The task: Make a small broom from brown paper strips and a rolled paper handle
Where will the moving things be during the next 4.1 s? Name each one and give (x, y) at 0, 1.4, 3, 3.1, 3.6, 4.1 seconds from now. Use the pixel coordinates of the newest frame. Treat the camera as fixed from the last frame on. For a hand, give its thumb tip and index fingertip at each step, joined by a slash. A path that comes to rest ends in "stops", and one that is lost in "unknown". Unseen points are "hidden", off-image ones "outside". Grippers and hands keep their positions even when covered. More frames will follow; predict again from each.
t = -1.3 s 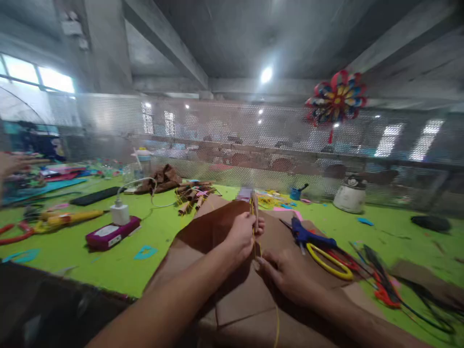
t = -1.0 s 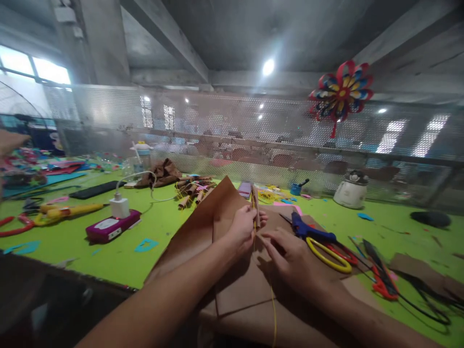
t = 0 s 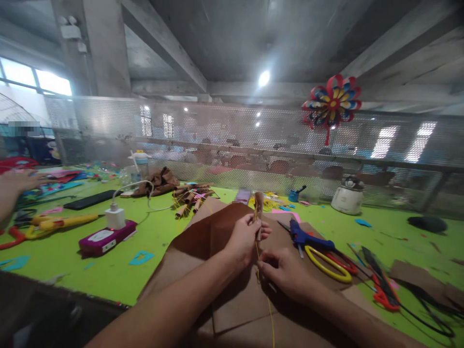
folded brown paper piece: (258, 210) (287, 225) stops
left hand: (262, 222)/(264, 221) (282, 234)/(290, 232) (279, 236)/(288, 232) stops
right hand: (260, 265)/(262, 276) (305, 215)/(298, 223) unknown

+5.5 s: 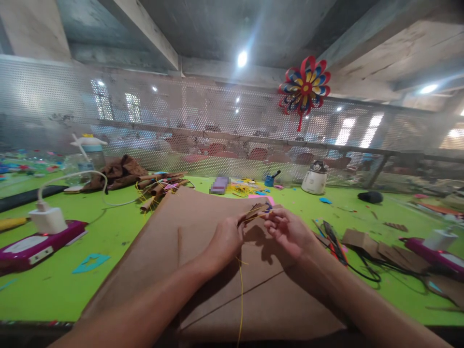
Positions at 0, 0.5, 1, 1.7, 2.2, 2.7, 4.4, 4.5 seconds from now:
folded brown paper piece: (254, 213) (257, 216) (255, 214) (256, 215) (255, 215) (259, 223) (245, 212) (244, 210)
left hand: (244, 224)/(254, 219) (245, 228)/(254, 225) (253, 227)/(256, 227) (253, 230)/(257, 227) (254, 227)/(258, 222) (258, 237)/(263, 230) (248, 224)/(249, 219) (247, 223)/(249, 219)
right hand: (273, 213)/(272, 214) (276, 206)/(283, 212) (253, 223)/(258, 232) (252, 229)/(252, 242) (261, 219)/(262, 231) (275, 214)/(264, 210) unknown

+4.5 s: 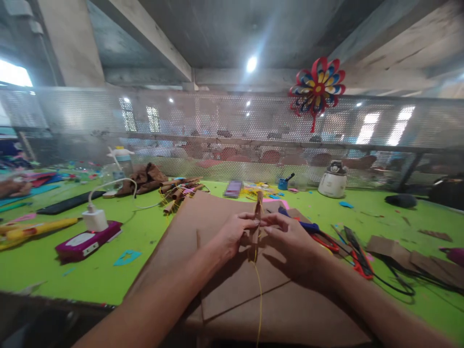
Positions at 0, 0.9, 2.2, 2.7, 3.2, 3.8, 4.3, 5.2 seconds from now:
folded brown paper piece: (259, 213) (246, 207) (264, 212) (264, 217) (262, 214) (261, 217) (253, 216) (250, 216)
yellow string: (259, 276) (253, 274) (255, 279) (256, 282) (256, 280) (254, 282) (253, 285) (247, 277)
blue hot glue gun: (302, 224) (302, 224) (302, 224) (302, 224) (302, 224) (302, 224) (302, 224) (294, 213)
left hand: (262, 225)/(264, 221) (248, 212)/(251, 211) (261, 221)/(267, 234) (267, 220)/(271, 225) (262, 221)/(262, 227) (259, 224)/(258, 228) (253, 224)/(253, 227) (250, 225)/(249, 227)

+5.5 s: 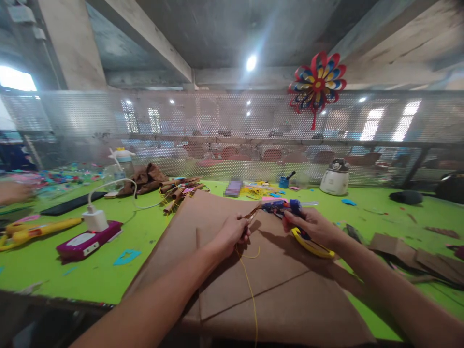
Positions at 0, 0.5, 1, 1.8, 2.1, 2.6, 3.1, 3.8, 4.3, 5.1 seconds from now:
right hand: (286, 214)/(287, 229) (284, 216)/(287, 232) (287, 211)/(287, 226) (287, 212)/(289, 228) (286, 213)/(291, 231) (286, 213)/(291, 232) (284, 215)/(291, 235) (281, 218)/(289, 239) (281, 218)/(290, 239) (286, 215)/(294, 234)

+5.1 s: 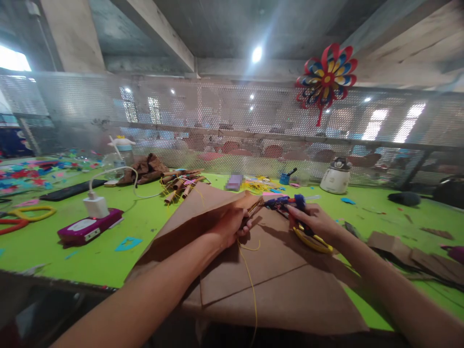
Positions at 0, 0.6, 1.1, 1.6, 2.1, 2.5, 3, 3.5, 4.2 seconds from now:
folded brown paper piece: (254, 209) (254, 206) (264, 209) (267, 212) (272, 212) (275, 213) stops
blue hot glue gun: (290, 206) (288, 216) (293, 220) stops
left hand: (251, 214)/(251, 216) (251, 216)/(250, 219) (258, 218)/(260, 220) (260, 220)/(263, 223) (262, 223)/(266, 226) (268, 224)/(269, 228) (273, 219)/(268, 228) (271, 224)/(268, 228) (272, 225)/(267, 228)
right hand: (288, 209)/(294, 228) (294, 225)/(285, 215) (277, 200)/(276, 191) (278, 202)/(274, 196) (286, 200)/(279, 205) (284, 202)/(284, 209) (284, 203)/(284, 210) (282, 208)/(278, 207) (283, 207)/(279, 201)

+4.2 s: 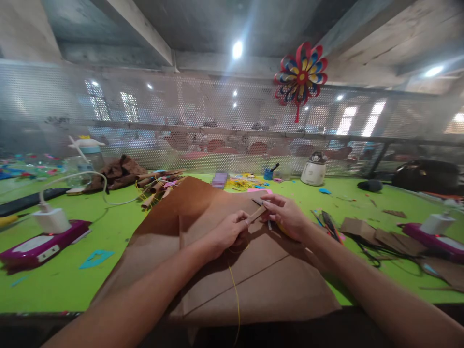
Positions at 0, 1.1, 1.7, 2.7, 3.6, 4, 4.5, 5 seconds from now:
folded brown paper piece: (256, 214) (255, 212) (254, 220) (216, 192) (220, 200) (224, 201) (225, 205) (226, 211)
yellow string: (233, 276) (233, 276) (235, 288) (224, 239) (238, 260) (235, 275) (229, 266) (235, 270)
blue hot glue gun: (270, 221) (270, 221) (270, 221) (270, 221) (270, 221) (270, 221) (265, 218) (286, 188)
left hand: (254, 223)/(250, 226) (255, 222)/(250, 225) (257, 226)/(255, 230) (214, 183)/(215, 185) (219, 189)/(221, 192) (225, 194)/(230, 199) (225, 196)/(228, 201) (227, 201)/(230, 205)
right hand: (264, 204)/(261, 198) (264, 203)/(261, 192) (263, 198)/(256, 193) (217, 236)/(217, 255) (233, 251)/(246, 255) (275, 205)/(279, 209) (282, 221)/(274, 217) (288, 192)/(284, 193)

